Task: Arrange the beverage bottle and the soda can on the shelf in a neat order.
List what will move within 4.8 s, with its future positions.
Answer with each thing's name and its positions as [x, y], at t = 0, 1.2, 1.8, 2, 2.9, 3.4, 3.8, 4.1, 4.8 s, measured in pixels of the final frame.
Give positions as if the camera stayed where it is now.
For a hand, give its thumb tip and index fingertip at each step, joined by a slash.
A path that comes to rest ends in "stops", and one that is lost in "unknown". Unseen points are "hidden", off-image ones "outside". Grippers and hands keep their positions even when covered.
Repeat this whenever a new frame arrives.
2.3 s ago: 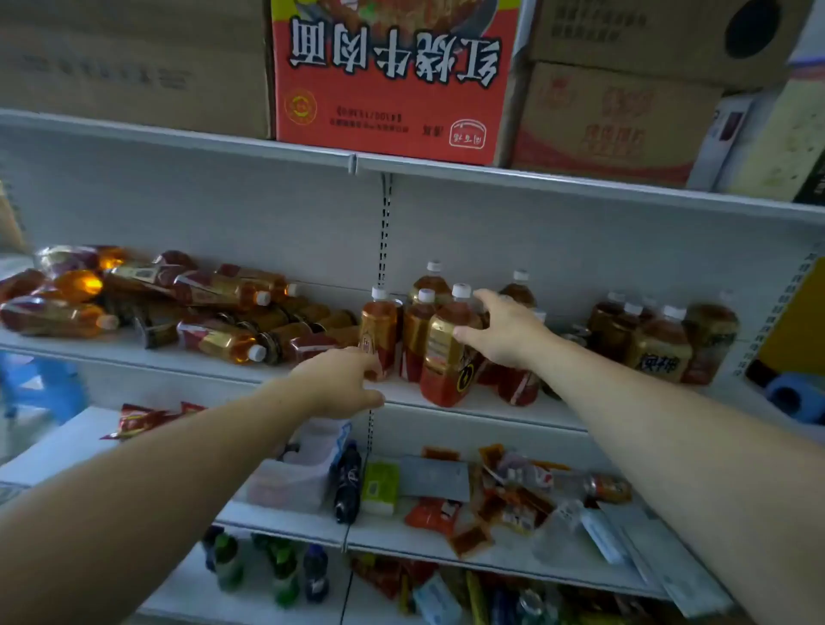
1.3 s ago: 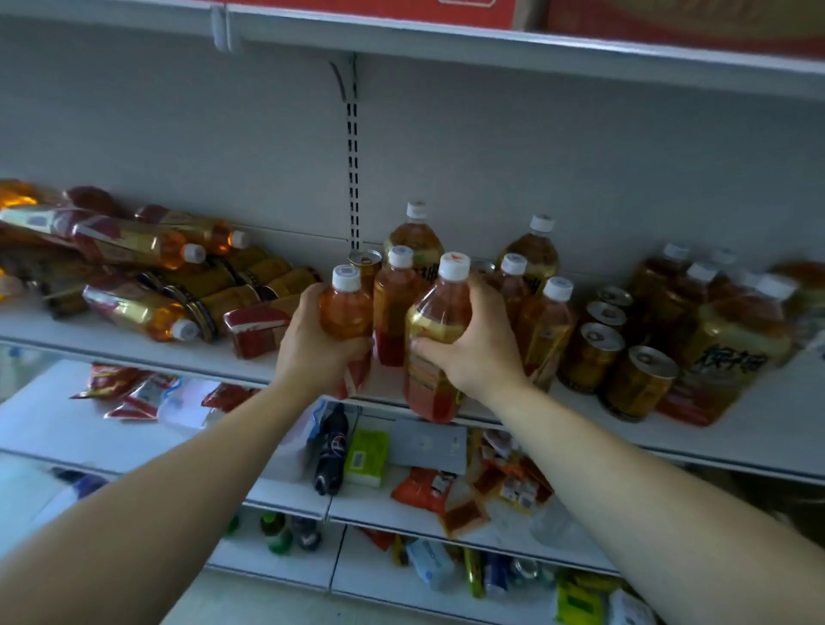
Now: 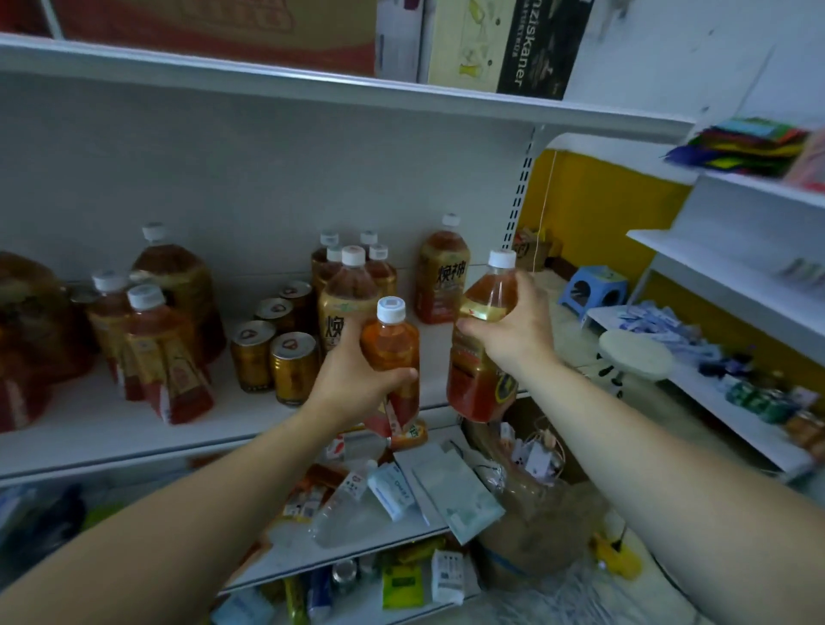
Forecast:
small amber drink bottle: [391, 367] [455, 312] [456, 300] [461, 300] [452, 295] [452, 295] [448, 304] [439, 309] [395, 313]
large gold-label drink bottle: [485, 339] [494, 275] [487, 264] [490, 265] [492, 242] stops
large gold-label drink bottle: [348, 307] [348, 307] [348, 307] [348, 307] [375, 328] [492, 318] [497, 283] stops
left hand: [419, 371]/[379, 315] [450, 335]/[422, 288] [446, 324]/[424, 279] [442, 327]/[407, 281] [310, 368]/[283, 329] [417, 329]/[393, 290] [443, 340]/[404, 298] [436, 341]/[405, 301] [402, 334]/[366, 295]
right hand: [458, 319]/[503, 271] [474, 274]/[511, 233] [470, 278]/[498, 232] [469, 270]/[500, 230] [363, 330]/[377, 256] [484, 319]/[496, 261] [495, 288]/[500, 231] [472, 284]/[512, 238] [475, 284]/[511, 240]

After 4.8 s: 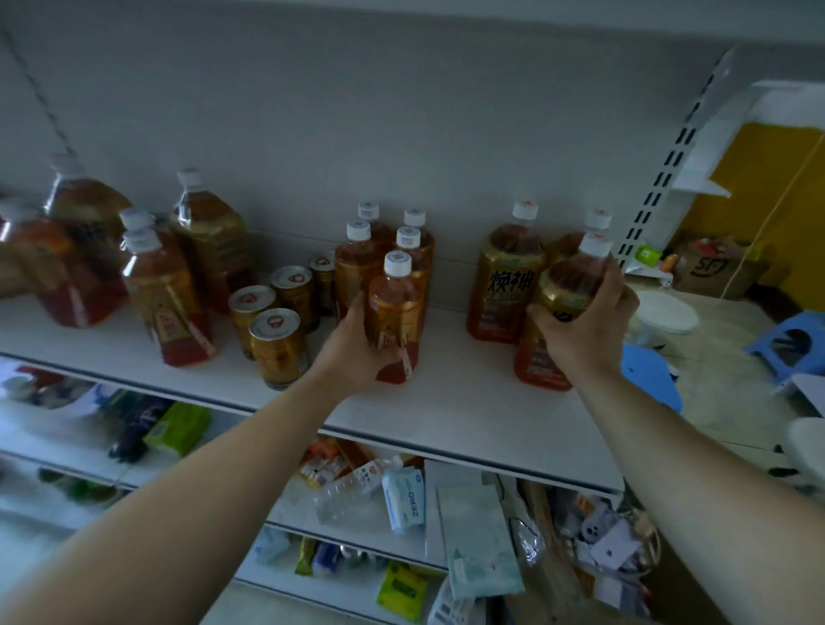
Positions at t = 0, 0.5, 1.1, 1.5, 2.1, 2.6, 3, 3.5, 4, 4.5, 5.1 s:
gold soda can: [253, 318] [253, 318] [269, 323] [227, 362] outside [25, 300] [17, 288] stops
gold soda can: [280, 347] [280, 347] [319, 375] [305, 369] [42, 332] [98, 313] [86, 303] stops
small amber drink bottle: [54, 265] [54, 265] [54, 265] [54, 265] [54, 265] [54, 265] [54, 265] [48, 262] outside outside [191, 379]
large gold-label drink bottle: [90, 225] [90, 225] [90, 225] [90, 225] [90, 225] [90, 225] [90, 225] [103, 212] outside outside [209, 396]
left hand: [405, 345]/[379, 286] [258, 316]/[250, 275] [282, 351]/[260, 304] [233, 369]/[229, 324] outside [5, 305]/[5, 266] [9, 282]/[34, 224] [16, 263]/[52, 236] outside outside [170, 398]/[204, 330]
right hand: [532, 306]/[610, 256] [366, 256]/[405, 206] [295, 379]/[341, 324] [272, 382]/[324, 313] outside/[58, 284] [50, 320]/[111, 278] [33, 279]/[105, 247] [45, 189]/[71, 187] outside outside [201, 289]/[265, 274]

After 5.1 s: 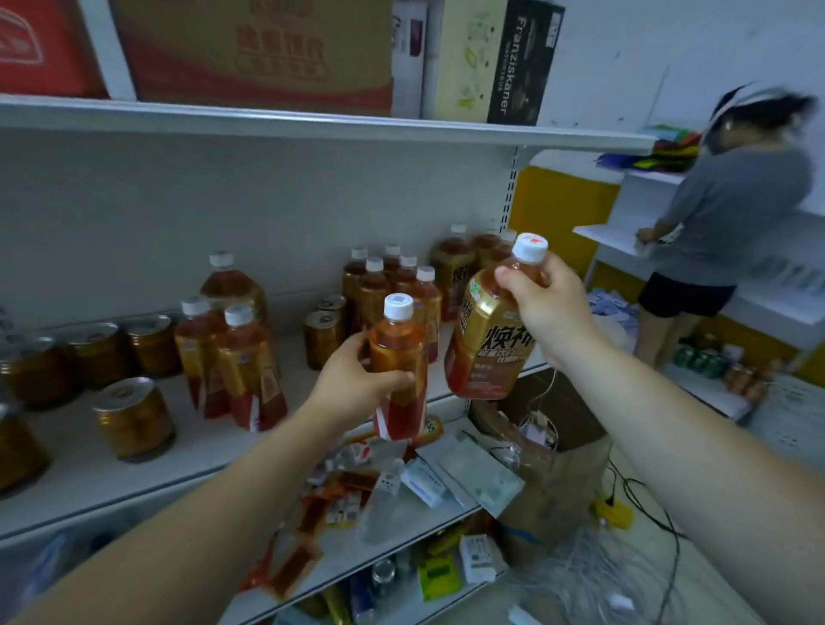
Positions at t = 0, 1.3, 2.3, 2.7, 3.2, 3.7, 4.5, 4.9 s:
small amber drink bottle: [398, 369] [434, 339] [390, 335] [384, 325] [389, 310] stops
large gold-label drink bottle: [496, 322] [493, 301] [473, 288] stops
small amber drink bottle: [251, 370] [251, 370] [251, 370] [251, 370] [251, 370] [252, 368] [301, 369] [411, 353]
small amber drink bottle: [204, 357] [204, 357] [204, 357] [204, 357] [204, 357] [204, 357] [228, 366] [337, 366]
left hand: [413, 374]/[390, 335] [448, 358]/[422, 316] [400, 354]/[374, 308] [399, 340]/[359, 300] [363, 328]/[329, 301] [155, 405]/[130, 384] [246, 364]/[217, 320] [350, 371]/[334, 324]
right hand: [496, 265]/[500, 256] [487, 312]/[500, 257] [477, 302]/[486, 249] [472, 304]/[484, 251] [426, 260]/[427, 219] [223, 365]/[222, 321] [279, 371]/[291, 335] [391, 354]/[409, 312]

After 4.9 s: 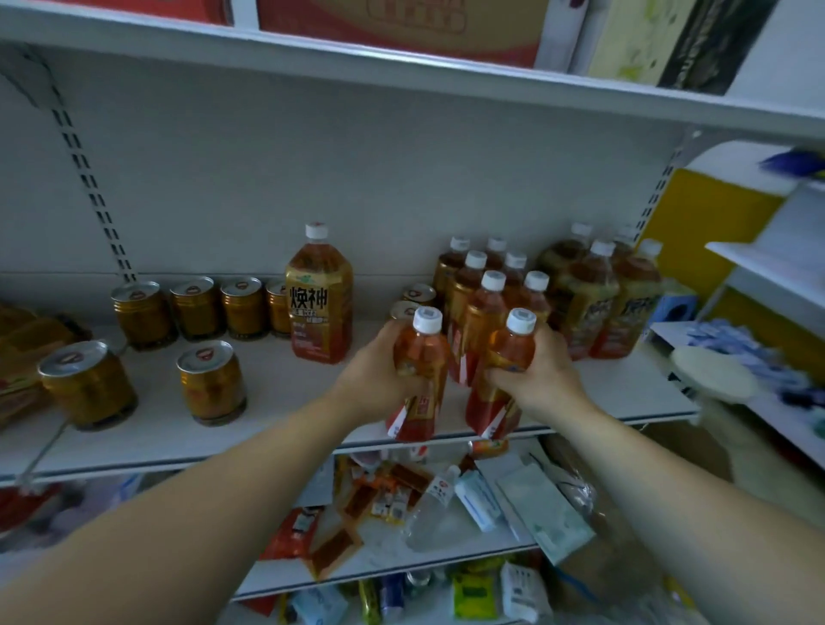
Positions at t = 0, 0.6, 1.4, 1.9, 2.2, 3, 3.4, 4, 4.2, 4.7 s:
gold soda can: [88, 385] [88, 385] [88, 385] [88, 385] [88, 385] [154, 374] [194, 336] [188, 332] stops
gold soda can: [211, 383] [211, 383] [211, 383] [223, 375] [237, 336] stops
small amber drink bottle: [503, 374] [541, 357] [533, 365] stops
small amber drink bottle: [418, 375] [501, 360] stops
large gold-label drink bottle: [318, 296] [318, 296] [318, 296] [317, 298] [307, 308] [304, 310] [305, 337] [413, 293] [597, 278] [656, 342]
left hand: [431, 383]/[422, 325] [504, 374]/[485, 302] [301, 368]/[270, 315] [235, 386]/[226, 319] [257, 341]/[236, 276] [164, 360]/[176, 316] [217, 331]/[221, 283] [354, 335]/[353, 298] [474, 321]/[474, 284] [566, 330]/[538, 282]
right hand: [481, 371]/[509, 324] [542, 358]/[543, 304] [433, 280]/[441, 230] [279, 293]/[334, 240] [286, 320]/[321, 261] [277, 309]/[310, 261] [276, 342]/[313, 284] [393, 278]/[441, 214] [574, 244]/[628, 167] [633, 330]/[663, 287]

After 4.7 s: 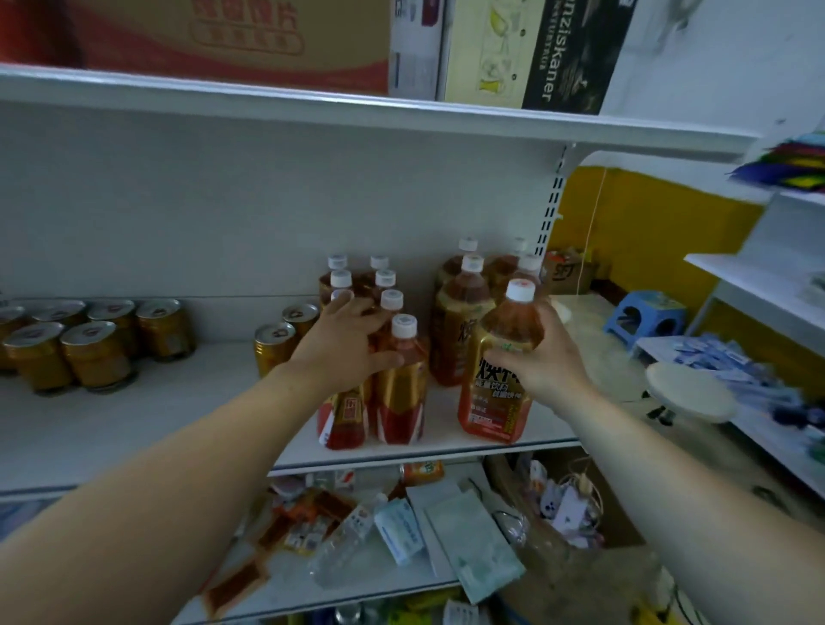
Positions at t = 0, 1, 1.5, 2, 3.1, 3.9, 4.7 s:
large gold-label drink bottle: [526, 281] [522, 319] [523, 317] [527, 314] [571, 284] stops
large gold-label drink bottle: [460, 320] [460, 320] [460, 320] [460, 320] [473, 319] [485, 316] [496, 312]
large gold-label drink bottle: [503, 363] [481, 349] [482, 349] [484, 348] [554, 341] [565, 335] [545, 347]
left hand: [405, 352]/[391, 301] [454, 324]/[423, 277] [484, 344]/[445, 273] [498, 338]/[464, 276] [484, 318]/[450, 279] [487, 316]/[472, 274] [466, 315]/[446, 280]
right hand: [481, 350]/[510, 304] [510, 288]/[527, 253] [501, 300]/[509, 271] [501, 300]/[503, 269] [547, 351]/[550, 298] [556, 353]/[551, 282] [516, 348]/[514, 299]

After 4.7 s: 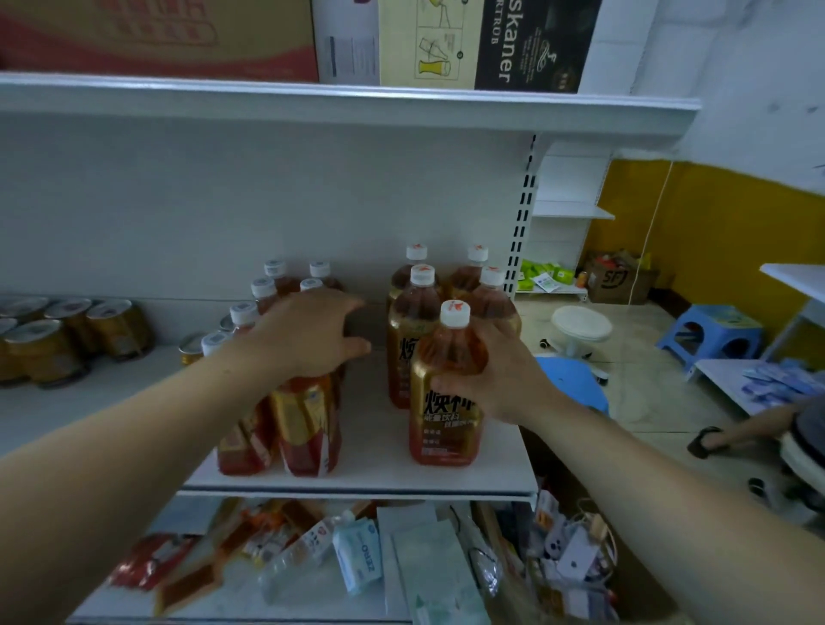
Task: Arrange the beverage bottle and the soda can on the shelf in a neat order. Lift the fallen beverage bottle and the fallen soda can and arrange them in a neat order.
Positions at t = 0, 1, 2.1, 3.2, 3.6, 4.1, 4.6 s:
gold soda can: [46, 353] [46, 353] [46, 353] [46, 353] [5, 350] stops
large gold-label drink bottle: [447, 385] [366, 375] hidden hidden hidden hidden hidden
gold soda can: [195, 349] [195, 349] [207, 373] [39, 389] [11, 385] [67, 360] [72, 354]
gold soda can: hidden [168, 357] [245, 324] [61, 349] [27, 347] [46, 351] [41, 353]
left hand: [375, 337]/[366, 295] [10, 416]/[15, 353] [35, 357]/[34, 304] outside outside/[4, 303] outside/[21, 304] outside
right hand: [429, 381]/[446, 320] [89, 318]/[154, 265] [186, 346]/[231, 324] [29, 370]/[64, 323] outside/[30, 326] [36, 357]/[86, 308] outside/[58, 286]

